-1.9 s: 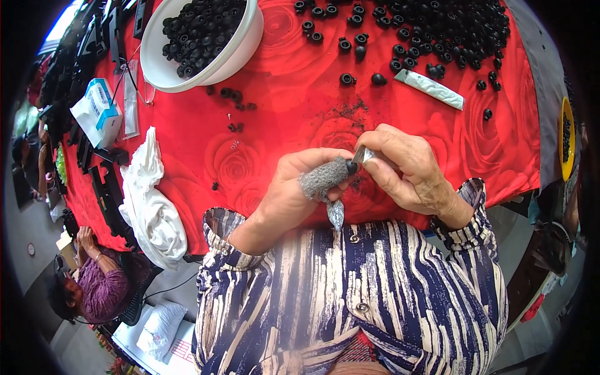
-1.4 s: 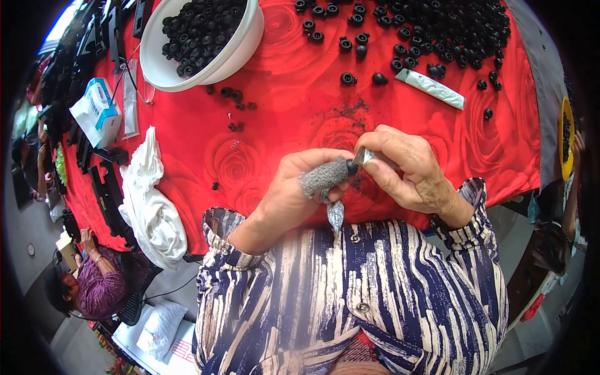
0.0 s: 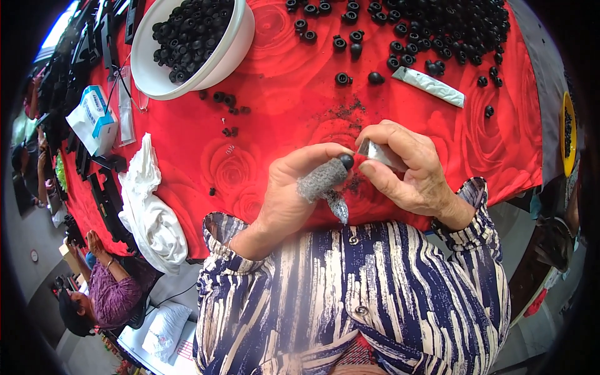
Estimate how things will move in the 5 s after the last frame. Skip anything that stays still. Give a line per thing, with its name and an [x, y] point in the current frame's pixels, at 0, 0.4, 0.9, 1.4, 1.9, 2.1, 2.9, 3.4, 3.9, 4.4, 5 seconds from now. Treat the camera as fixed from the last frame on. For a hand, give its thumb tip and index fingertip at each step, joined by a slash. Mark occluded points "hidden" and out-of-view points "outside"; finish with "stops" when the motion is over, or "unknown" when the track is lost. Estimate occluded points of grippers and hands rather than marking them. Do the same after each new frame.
metal scraping blade with wrapped handle: [369, 149] [381, 161] [384, 195] [387, 188] [399, 206] [402, 213] [368, 156] [363, 160] [362, 159] [359, 158] [366, 147]
small black plastic knob: [346, 161] [355, 171] [364, 195] [360, 184] [360, 182] [362, 185] [352, 172] [351, 172] [352, 171] [348, 168] [350, 164]
left hand: [333, 169]/[343, 147] [352, 191]/[348, 161] [350, 188]/[358, 186] [342, 181]/[356, 173] [342, 180]/[359, 171] [344, 185]/[361, 174] [341, 182]/[349, 161] [342, 184]/[348, 159] [337, 178]/[346, 155] [338, 176]/[346, 158] [336, 169]/[347, 152]
right hand: [366, 163]/[364, 142] [361, 182]/[361, 163] [362, 201]/[361, 184] [360, 194]/[353, 170] [361, 191]/[357, 171] [362, 193]/[363, 174] [376, 165]/[362, 145] [370, 171]/[362, 150] [370, 168]/[362, 150] [367, 167]/[360, 150] [372, 157]/[366, 138]

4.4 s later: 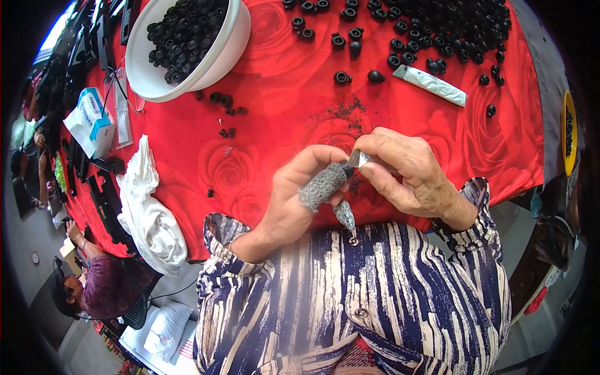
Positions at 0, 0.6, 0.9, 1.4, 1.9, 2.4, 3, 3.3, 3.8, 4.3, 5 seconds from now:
metal scraping blade with wrapped handle: [357, 159] [364, 148] [360, 153] [359, 155] [366, 175] [383, 203] [384, 164] [380, 160] [401, 162] [382, 200] [358, 153]
small black plastic knob: [341, 78] [341, 78] [341, 78] [341, 78] [341, 78] [341, 78] [341, 78] [338, 104] [330, 164] [349, 193] [336, 176]
left hand: [336, 178]/[344, 159] [334, 171]/[345, 154] [335, 171]/[344, 153] [340, 175]/[341, 148] [334, 170]/[348, 161] [334, 168]/[351, 160] [289, 74]/[284, 54] [339, 79]/[331, 65] [311, 160]/[330, 140] [323, 190]/[342, 170] [315, 184]/[337, 158]
right hand: [366, 168]/[359, 151] [371, 158]/[364, 139] [370, 161]/[361, 144] [367, 163]/[361, 146] [361, 185]/[355, 157] [355, 183]/[359, 176] [362, 156]/[371, 149] [364, 153]/[370, 145] [367, 158]/[373, 148] [354, 196]/[353, 182] [364, 164]/[352, 148]

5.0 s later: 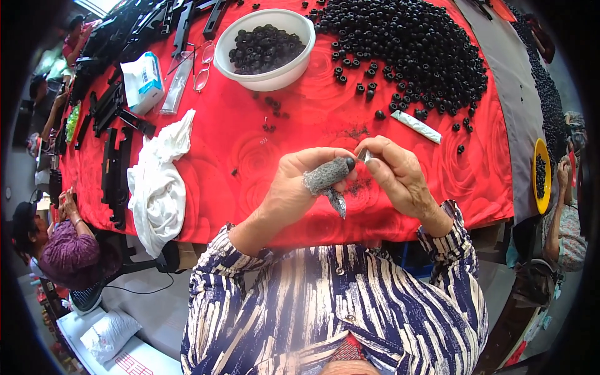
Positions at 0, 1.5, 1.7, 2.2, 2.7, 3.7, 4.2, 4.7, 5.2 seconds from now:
metal scraping blade with wrapped handle: [365, 156] [362, 160] [361, 160] [361, 162] [372, 157] [380, 210] [374, 175] [356, 171] [355, 175]
small black plastic knob: [350, 164] [352, 166] [352, 167] [352, 167] [341, 156] [354, 181] stops
right hand: [368, 163]/[360, 153] [366, 167]/[362, 153] [366, 169]/[362, 155] [366, 168]/[362, 155] [371, 168]/[366, 155] [355, 192]/[360, 173] [362, 189]/[361, 165] [361, 176]/[358, 166] [362, 180]/[356, 171]

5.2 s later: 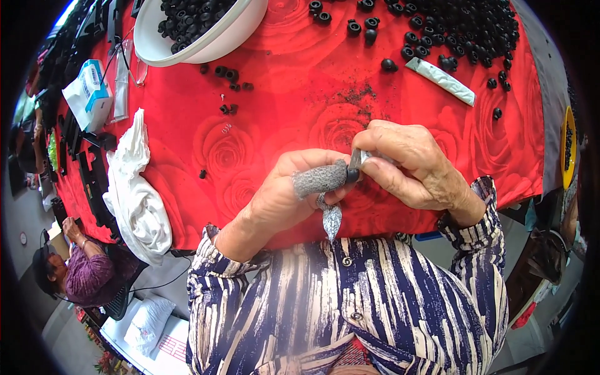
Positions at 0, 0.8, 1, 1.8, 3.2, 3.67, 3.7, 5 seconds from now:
metal scraping blade with wrapped handle: [358, 158] [356, 207] [385, 173] [383, 175] [365, 153] [397, 125] [398, 124] [385, 135]
small black plastic knob: [352, 174] [320, 151] [340, 166] [282, 109] hidden hidden hidden hidden
handful of black plastic knobs: hidden hidden hidden hidden [357, 27] [360, 112] [356, 110] [355, 108]
left hand: [332, 170]/[356, 166] [306, 157]/[335, 157] [320, 162]/[343, 163] [263, 114]/[277, 98] [360, 40]/[353, 10] [345, 121]/[353, 75] [332, 116]/[338, 76] [302, 139]/[308, 122]
right hand: [369, 166]/[360, 153] [371, 203]/[365, 188] [367, 189]/[360, 154] [353, 159]/[368, 153] [351, 139]/[363, 132] [376, 117]/[384, 104] [375, 113]/[384, 102] [365, 122]/[373, 115]

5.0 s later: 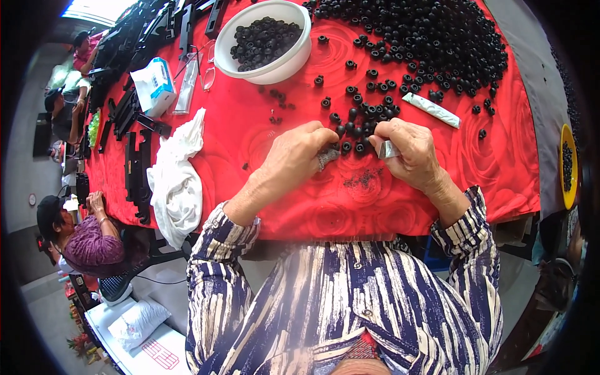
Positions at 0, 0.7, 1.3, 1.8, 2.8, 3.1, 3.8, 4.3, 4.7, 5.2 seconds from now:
metal scraping blade with wrapped handle: [388, 150] [396, 162] [397, 181] [400, 203] [371, 157] [371, 158] [371, 160] [378, 159] [371, 157] [371, 166]
small black plastic knob: [335, 146] [366, 156] [367, 173] [369, 173] [364, 168] [363, 168] [364, 169] [357, 161] stops
left hand: [328, 155]/[333, 142] [352, 149]/[366, 150] [353, 165]/[368, 168] [356, 171]/[372, 167] [347, 166]/[363, 159] [346, 166]/[364, 160] [346, 165]/[363, 161] [342, 159]/[356, 153] stops
right hand: [374, 141]/[379, 134] [368, 162]/[362, 141] [367, 180]/[365, 159] [373, 181]/[372, 162] [375, 163]/[372, 153] [376, 166]/[372, 154] [375, 167]/[371, 156] [380, 168]/[374, 156] [376, 164]/[372, 152] [374, 173]/[370, 154]

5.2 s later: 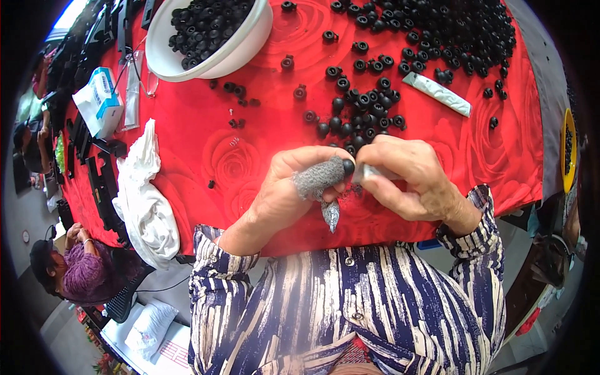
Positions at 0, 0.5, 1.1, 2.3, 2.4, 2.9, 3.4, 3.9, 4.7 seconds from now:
metal scraping blade with wrapped handle: [364, 173] [383, 217] [375, 190] [382, 184] [382, 189] [388, 193] [393, 202] [392, 227] [364, 165]
small black plastic knob: [300, 93] [300, 93] [300, 93] [351, 172] [353, 178] [359, 181] [360, 183] [361, 187] [350, 174]
left hand: [330, 166]/[348, 155] [331, 166]/[347, 158] [273, 82]/[281, 63] [333, 167]/[351, 161] [338, 174]/[353, 169] [339, 178]/[355, 179] [342, 177]/[359, 178] [341, 184]/[364, 176] [328, 173]/[350, 162]
right hand: [367, 182]/[362, 158] [362, 185]/[362, 172] [362, 170]/[365, 161] [357, 181]/[348, 159] [357, 186]/[348, 164] [354, 197]/[353, 168] [355, 200]/[355, 171] [358, 199]/[362, 176] [373, 172]/[365, 153]

